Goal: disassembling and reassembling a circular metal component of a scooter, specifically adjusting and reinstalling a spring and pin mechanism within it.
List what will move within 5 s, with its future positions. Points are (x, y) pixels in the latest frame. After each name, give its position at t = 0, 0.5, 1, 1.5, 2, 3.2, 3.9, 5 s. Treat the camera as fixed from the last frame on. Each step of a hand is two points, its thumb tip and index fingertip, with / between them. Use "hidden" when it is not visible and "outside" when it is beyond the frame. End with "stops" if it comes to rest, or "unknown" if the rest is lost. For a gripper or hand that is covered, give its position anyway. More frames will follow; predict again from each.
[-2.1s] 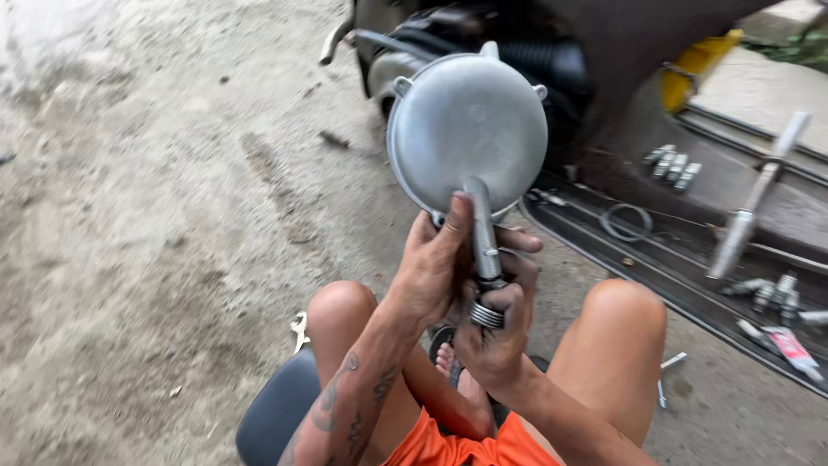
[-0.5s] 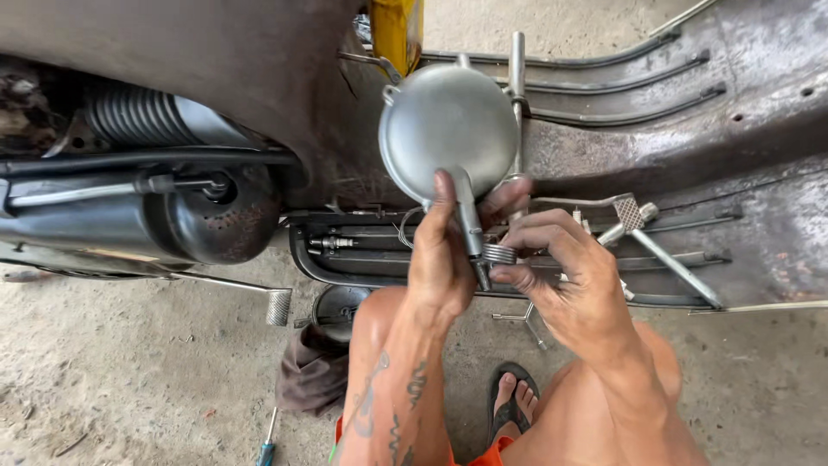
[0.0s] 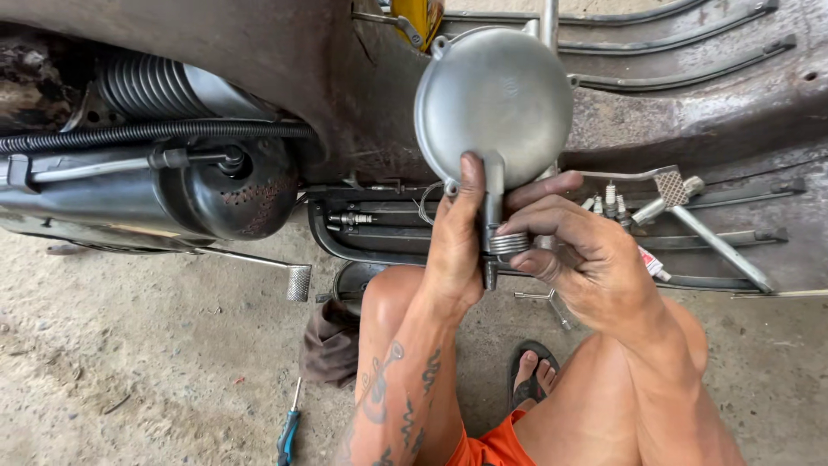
round silver metal cover: (493, 110) (485, 103) (474, 102) (470, 101) (475, 102) (492, 110) stops
coiled metal spring: (507, 242) (497, 244) (485, 250) (485, 251) (489, 256) (489, 251) stops
left hand: (467, 150)/(524, 150) (464, 149)/(538, 165) (453, 147)/(530, 167) (448, 149)/(523, 169) (441, 148)/(527, 175) (442, 151)/(539, 175) (441, 149)/(547, 194) (438, 150)/(546, 194)
right hand: (512, 259)/(506, 230) (510, 255)/(497, 227) (498, 256)/(494, 237) (483, 268)/(488, 250) (512, 264)/(503, 267) (505, 254)/(497, 237) (504, 251)/(502, 240) (504, 255)/(499, 231)

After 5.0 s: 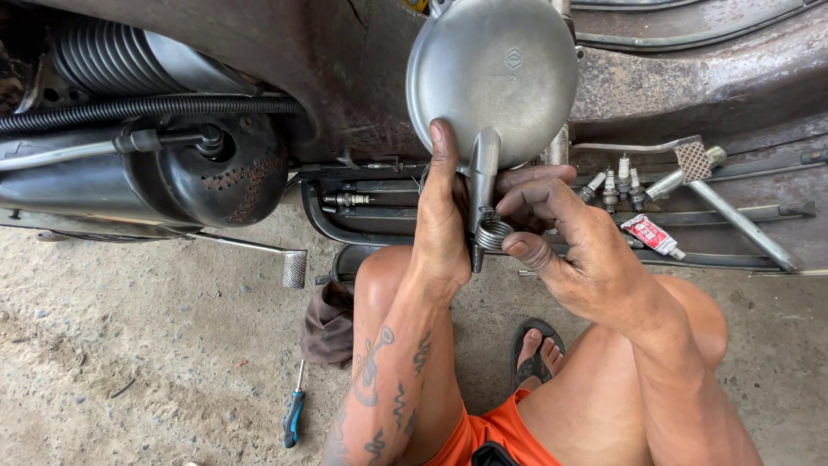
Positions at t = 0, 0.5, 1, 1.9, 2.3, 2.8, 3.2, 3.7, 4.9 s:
round silver metal cover: (492, 80) (490, 80) (489, 78) (488, 80) (487, 79) (485, 78) (487, 79) (488, 79) (480, 123)
coiled metal spring: (493, 234) (492, 233) (493, 233) (493, 234) (497, 234) (494, 233) (494, 229) (494, 232) (599, 247)
left hand: (436, 127)/(556, 173) (435, 126)/(555, 170) (434, 123)/(550, 167) (434, 126)/(551, 173) (434, 126)/(547, 168) (432, 125)/(548, 168) (433, 126)/(547, 164) (434, 126)/(549, 173) (454, 173)/(515, 182)
right hand: (510, 243)/(504, 216) (507, 240)/(503, 212) (512, 238)/(507, 216) (514, 236)/(497, 226) (517, 239)/(504, 240) (515, 237)/(501, 239) (514, 233)/(516, 221) (513, 239)/(502, 237) (621, 249)/(608, 247)

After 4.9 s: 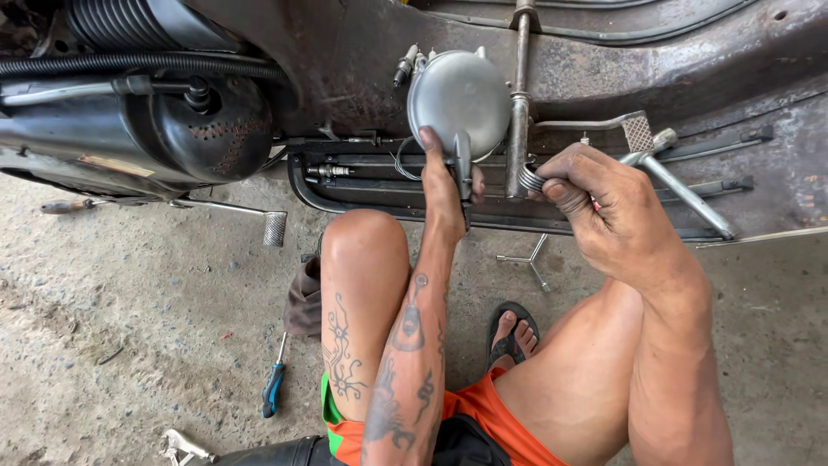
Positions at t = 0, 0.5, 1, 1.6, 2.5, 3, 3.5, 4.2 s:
round silver metal cover: (458, 106) (452, 98) (454, 96) (436, 103) stops
coiled metal spring: (532, 181) (512, 181) (506, 178) (464, 174) (401, 202) (370, 217) (421, 202) (423, 193)
left hand: (420, 132)/(479, 148) (407, 118)/(460, 134) (432, 143)/(427, 146) (444, 201)/(461, 167) (288, 347)/(271, 354) (377, 305)/(367, 307) (367, 303)/(365, 301) (349, 224)/(337, 217)
right hand: (549, 181)/(540, 182) (526, 184)/(523, 187) (519, 184)/(514, 183) (491, 184)/(488, 176) unknown

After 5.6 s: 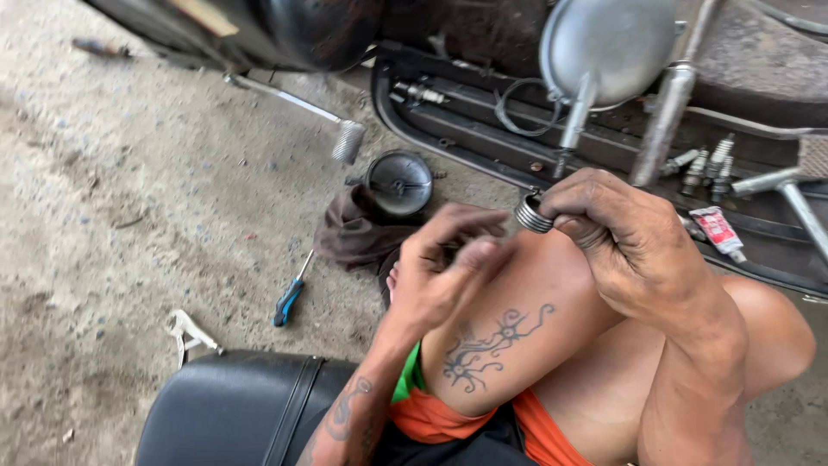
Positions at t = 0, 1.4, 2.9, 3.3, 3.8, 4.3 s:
coiled metal spring: (533, 214) (300, 250) (564, 191) (615, 176) (623, 179) (623, 194)
black-handled pliers: hidden (420, 249) (654, 201) (629, 200) stops
left hand: (487, 239)/(499, 218) (300, 256)/(310, 259) (553, 191)/(555, 208) (610, 174)/(607, 198) (616, 181)/(621, 194) (615, 202)/(623, 204)
right hand: (566, 219)/(541, 218) (453, 183)/(438, 184) (696, 247)/(627, 196) (697, 249)/(634, 195) (710, 248)/(645, 224) (696, 234)/(640, 224)

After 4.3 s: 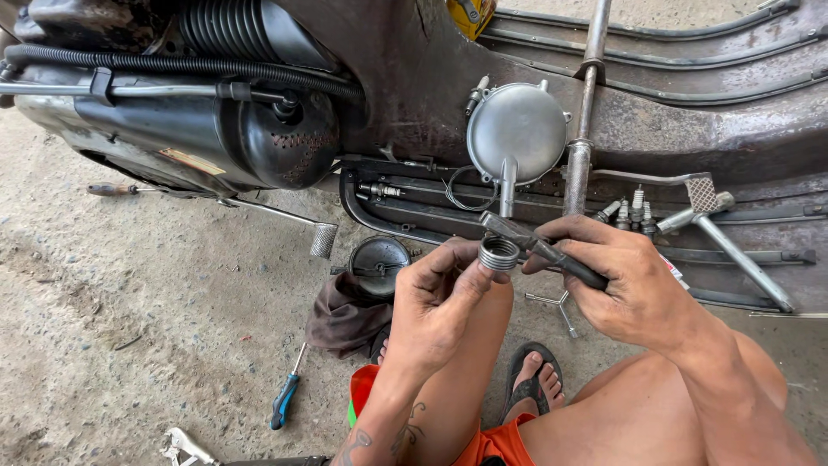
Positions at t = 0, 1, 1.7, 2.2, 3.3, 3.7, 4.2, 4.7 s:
coiled metal spring: (498, 254) (503, 252) (493, 223) (485, 210) (474, 207) (479, 209) stops
black-handled pliers: (542, 249) (535, 214) (545, 182) (559, 193) (534, 245) stops
left hand: (491, 262)/(503, 261) (474, 239)/(480, 257) (485, 229)/(491, 200) (488, 227)/(482, 192) (478, 218)/(467, 194) (492, 227)/(450, 188) (489, 224)/(465, 196) (483, 217)/(487, 200)
right hand: (576, 273)/(529, 272) (518, 266)/(500, 235) (511, 235)/(506, 211) (549, 227)/(531, 205) (543, 268)/(532, 257) (541, 269)/(536, 251) (543, 267)/(544, 266) (542, 275)/(537, 264)

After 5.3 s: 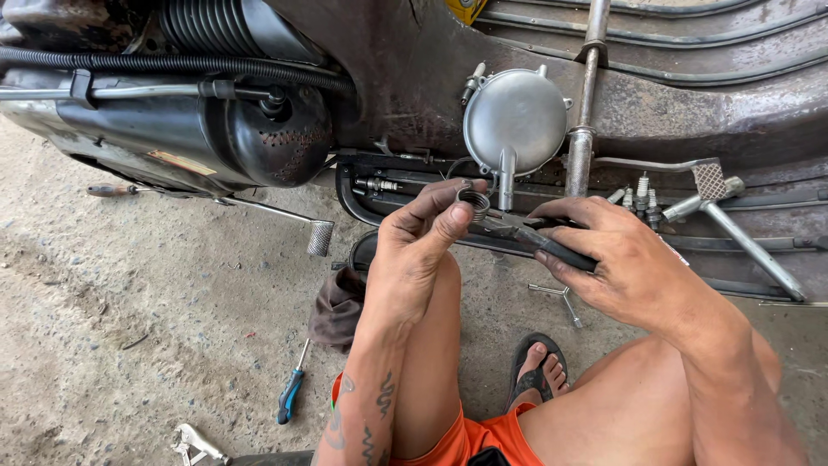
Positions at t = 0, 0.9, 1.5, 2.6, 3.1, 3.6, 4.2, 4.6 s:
coiled metal spring: (472, 203) (485, 209) (489, 212) (481, 231) (522, 177) (481, 204) (429, 238) (536, 226)
black-handled pliers: (536, 238) (544, 237) (547, 237) (542, 251) (599, 206) (550, 224) (491, 247) (602, 245)
silver locking pliers: (197, 445) (197, 445) (197, 445) (197, 445) (197, 445) (161, 316) (99, 431) (431, 312)
left hand: (465, 210)/(481, 187) (482, 211)/(494, 193) (483, 214)/(497, 197) (448, 212)/(484, 208) (276, 266)/(264, 270) (247, 292)/(196, 299) (262, 394)/(231, 355) (409, 321)/(448, 270)
right hand: (540, 263)/(534, 243) (543, 260)/(549, 248) (547, 260)/(547, 243) (545, 263)/(527, 225) (576, 219)/(568, 183) unknown

